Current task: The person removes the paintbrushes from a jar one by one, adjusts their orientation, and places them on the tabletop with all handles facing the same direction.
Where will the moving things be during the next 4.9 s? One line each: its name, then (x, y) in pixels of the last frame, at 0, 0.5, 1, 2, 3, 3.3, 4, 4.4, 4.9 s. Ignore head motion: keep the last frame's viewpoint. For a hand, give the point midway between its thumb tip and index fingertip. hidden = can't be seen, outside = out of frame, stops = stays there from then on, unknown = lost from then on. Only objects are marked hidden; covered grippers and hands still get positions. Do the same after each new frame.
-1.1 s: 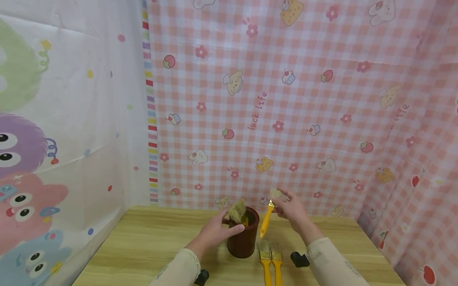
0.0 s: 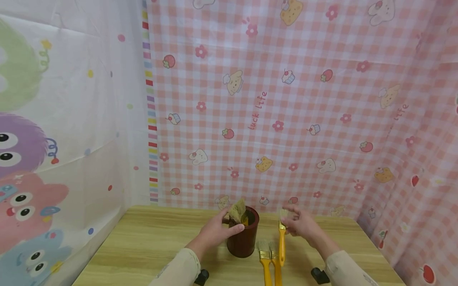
yellow-handled paintbrush: (282, 237) (285, 253) (288, 266) stops
right hand: (278, 209) (280, 223) (281, 240) (281, 232) (270, 216) (266, 211) (252, 201) (244, 202) (239, 205)

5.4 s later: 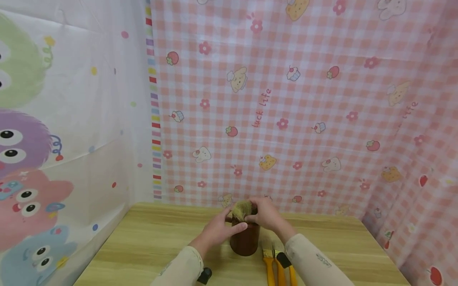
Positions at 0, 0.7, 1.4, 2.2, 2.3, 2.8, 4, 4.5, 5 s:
yellow-handled paintbrush: (245, 212) (257, 196) (275, 209) (286, 227) (288, 230) (298, 250) (304, 265) (303, 267) (303, 271)
right hand: (242, 209) (260, 177) (274, 183) (281, 201) (283, 204) (293, 221) (297, 241) (299, 245) (300, 240)

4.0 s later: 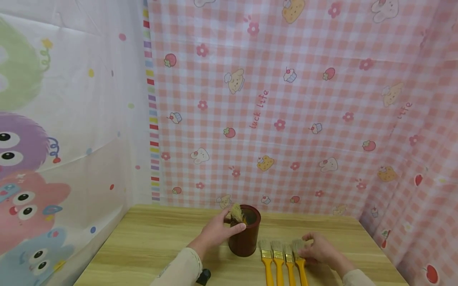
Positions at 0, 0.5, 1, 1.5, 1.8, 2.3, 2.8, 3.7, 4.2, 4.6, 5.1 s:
yellow-handled paintbrush: (238, 214) (238, 214) (238, 214) (238, 214) (238, 214) (238, 214) (238, 214) (242, 212) (249, 210) (253, 204) (258, 202)
right hand: (295, 241) (297, 246) (298, 240) (280, 213) (268, 204) (246, 201) (234, 206) (240, 204) (245, 194) (251, 186) (260, 182)

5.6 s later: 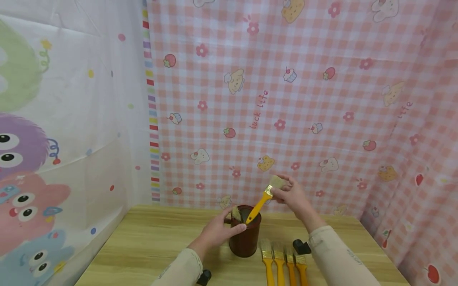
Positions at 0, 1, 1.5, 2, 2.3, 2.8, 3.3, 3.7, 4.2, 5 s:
yellow-handled paintbrush: (264, 199) (283, 219) (293, 233) (306, 252) (311, 259) (315, 266) (316, 268) (316, 269) (316, 274) (316, 274)
right hand: (270, 179) (279, 193) (286, 206) (296, 224) (301, 231) (303, 240) (305, 245) (306, 248) (298, 227) (264, 206)

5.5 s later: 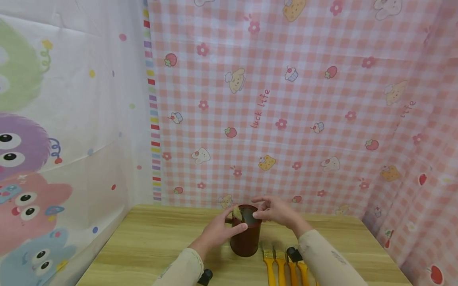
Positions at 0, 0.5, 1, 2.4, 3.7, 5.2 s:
yellow-handled paintbrush: (238, 214) (238, 214) (237, 213) (247, 209) (264, 198) (300, 217)
right hand: (250, 205) (243, 205) (237, 208) (241, 194) (267, 177) (293, 192)

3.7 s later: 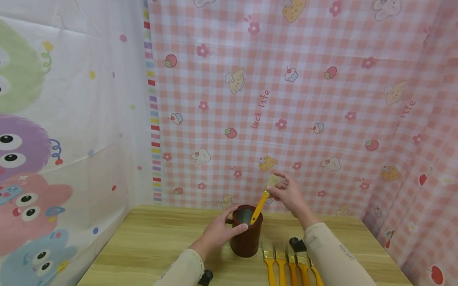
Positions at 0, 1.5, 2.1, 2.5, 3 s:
yellow-handled paintbrush: (264, 199) (300, 217) (318, 234) (329, 251) (330, 268)
right hand: (267, 177) (294, 192) (308, 207) (317, 224) (318, 243)

